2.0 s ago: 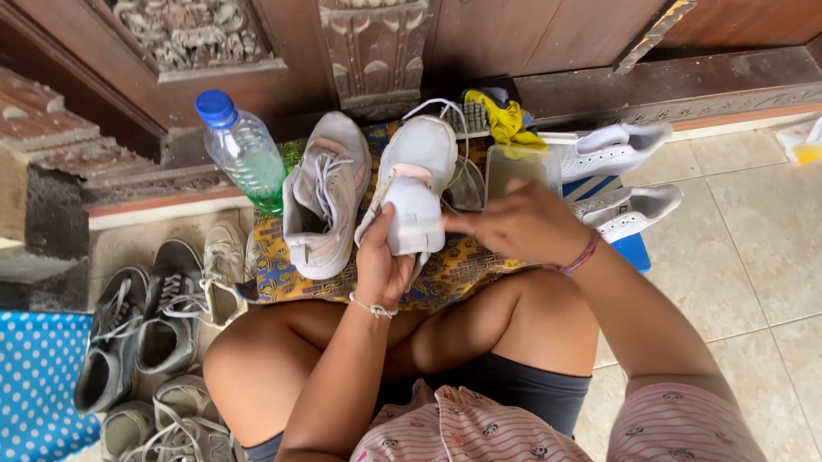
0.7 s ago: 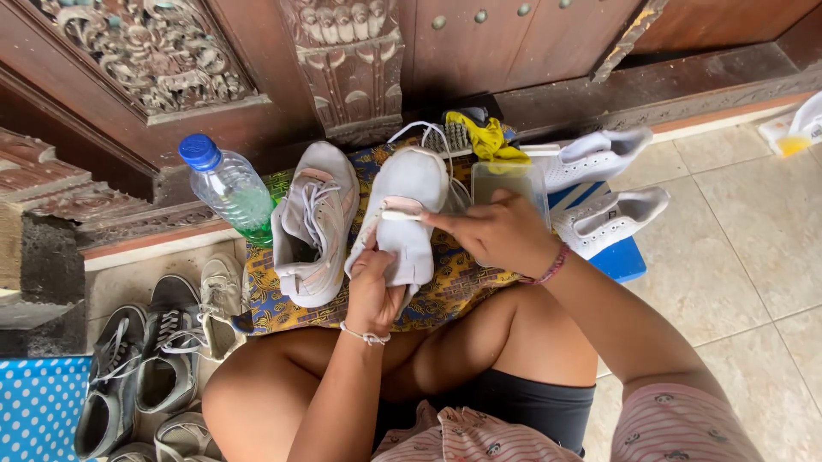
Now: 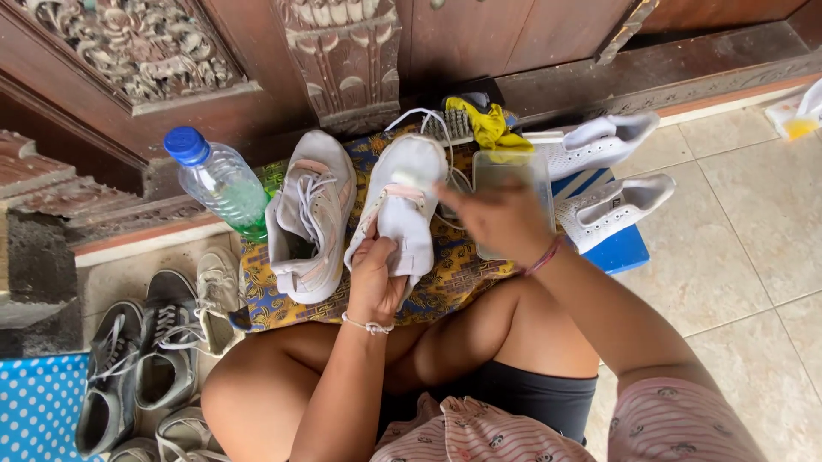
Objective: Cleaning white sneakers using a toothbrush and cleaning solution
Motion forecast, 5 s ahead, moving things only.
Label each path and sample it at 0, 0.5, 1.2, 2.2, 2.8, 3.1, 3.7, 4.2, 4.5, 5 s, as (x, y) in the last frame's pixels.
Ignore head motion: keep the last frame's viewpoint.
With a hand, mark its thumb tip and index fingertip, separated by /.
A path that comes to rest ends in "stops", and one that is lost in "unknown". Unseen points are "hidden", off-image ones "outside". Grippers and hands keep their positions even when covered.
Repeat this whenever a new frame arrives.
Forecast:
unlaced white sneaker with pink trim: (401, 207) (407, 211) (416, 218) (416, 209) (418, 212) (421, 213) (422, 215) stops
white toothbrush: (426, 186) (429, 178) (441, 163) (535, 192) (514, 224) (450, 193) (452, 178) (455, 209) (454, 211) (440, 215)
left hand: (395, 240)/(388, 220) (408, 251)/(402, 230) (418, 252)/(415, 236) (370, 213)/(412, 209) (399, 217)/(419, 233) (411, 216)/(426, 238) (413, 226)/(424, 246) (417, 220)/(425, 244) (414, 222)/(429, 231) (409, 223)/(429, 227)
right hand: (454, 193)/(440, 191) (467, 192)/(438, 177) (476, 181)/(453, 169) (569, 215)/(551, 199) (560, 242)/(533, 231) (488, 218)/(465, 196) (478, 201)/(467, 200) (475, 218)/(459, 219) (474, 218)/(461, 220) (472, 235)/(451, 232)

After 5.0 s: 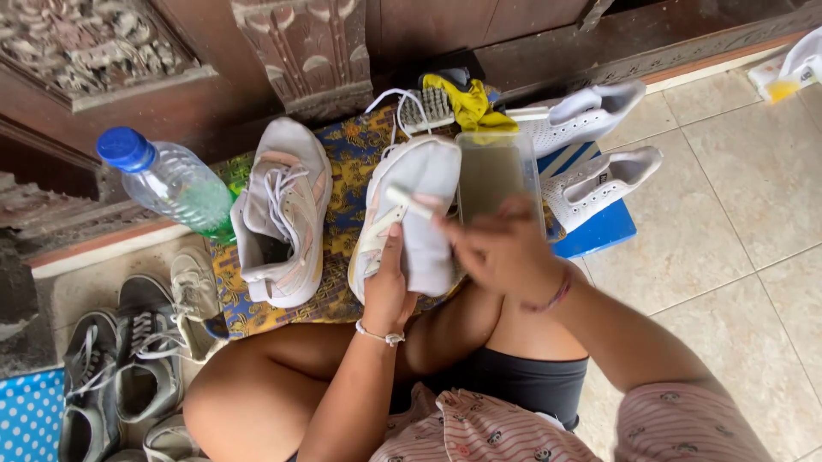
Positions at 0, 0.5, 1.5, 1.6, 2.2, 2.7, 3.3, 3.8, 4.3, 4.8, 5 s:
unlaced white sneaker with pink trim: (407, 214) (402, 200) (369, 187) (361, 184) (361, 187) (367, 182) (363, 186) (360, 185) (360, 190) stops
white toothbrush: (423, 210) (448, 164) (380, 212) (377, 234) (359, 233) (388, 164) (377, 228) (367, 207) (385, 140) (389, 221) (391, 211)
left hand: (390, 218)/(413, 219) (377, 215)/(403, 214) (365, 218)/(368, 201) (347, 231)/(354, 211) (316, 198)/(340, 194) (351, 194)/(373, 171) (355, 206)/(356, 202) (363, 206)/(362, 195) (338, 195)/(348, 178) (295, 215)/(334, 181) (285, 226)/(335, 180)
right hand: (458, 231)/(435, 229) (479, 188)/(456, 173) (418, 233)/(391, 229) (416, 250)/(385, 244) (401, 283)/(364, 248) (416, 251)/(391, 199) (398, 299)/(380, 248) (384, 269)/(376, 228) (398, 186)/(386, 150) (431, 246)/(396, 217) (441, 223)/(404, 206)

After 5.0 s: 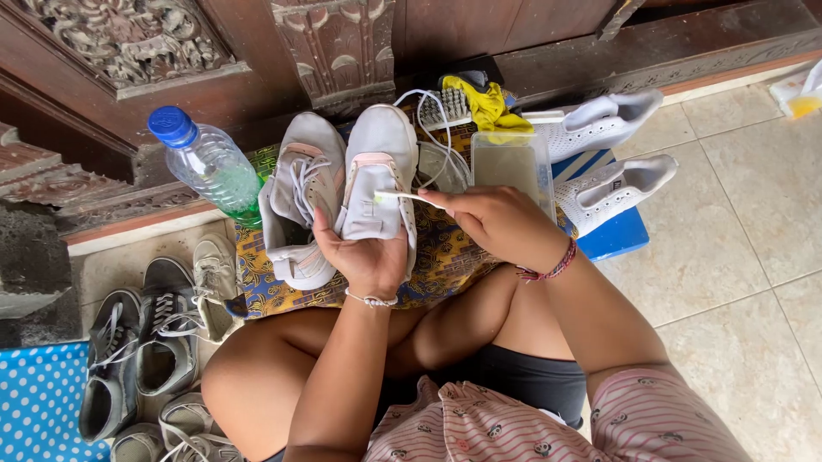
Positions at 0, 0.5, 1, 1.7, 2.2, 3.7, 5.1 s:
white toothbrush: (411, 196) (403, 189) (376, 246) (380, 233) (392, 222) (380, 239) (405, 181)
left hand: (312, 206)/(358, 167) (314, 207)/(362, 170) (318, 207)/(366, 174) (321, 216)/(367, 182) (323, 212)/(368, 179) (342, 218)/(365, 192) (335, 203)/(377, 174)
right hand: (457, 210)/(424, 192) (441, 186)/(430, 195) (419, 240)/(395, 239) (419, 225)/(394, 230) (437, 213)/(401, 213) (423, 234)/(391, 228) (435, 186)/(417, 174)

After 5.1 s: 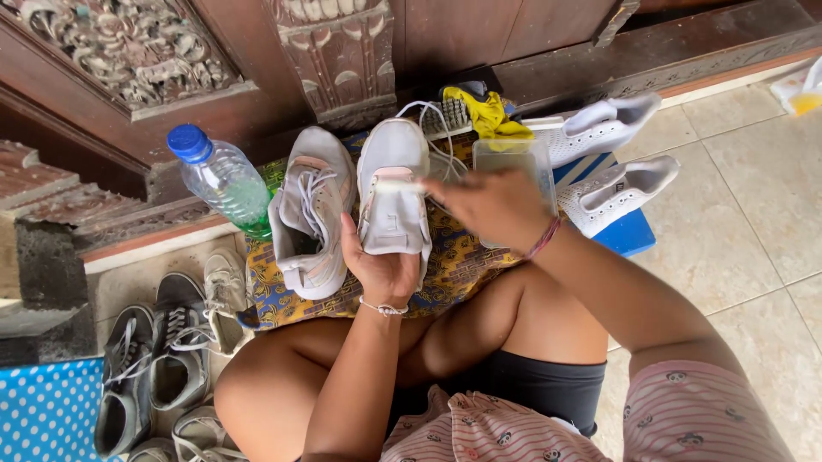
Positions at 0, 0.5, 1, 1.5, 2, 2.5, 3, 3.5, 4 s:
white toothbrush: (411, 187) (402, 241) (410, 222) (416, 181) (400, 242) (420, 189) (406, 217) (394, 190) (424, 118)
left hand: (344, 211)/(384, 181) (340, 219)/(385, 189) (334, 216)/(381, 183) (335, 212)/(383, 182) (334, 217)/(382, 185) (325, 212)/(375, 180) (328, 214)/(377, 182) (351, 213)/(377, 188) (370, 208)/(391, 178)
right hand: (441, 191)/(423, 181) (438, 235)/(409, 234) (448, 214)/(419, 207) (451, 186)/(422, 175) (434, 231)/(404, 233) (452, 186)/(426, 176) (439, 209)/(405, 210) (430, 192)/(401, 182) (457, 148)/(436, 118)

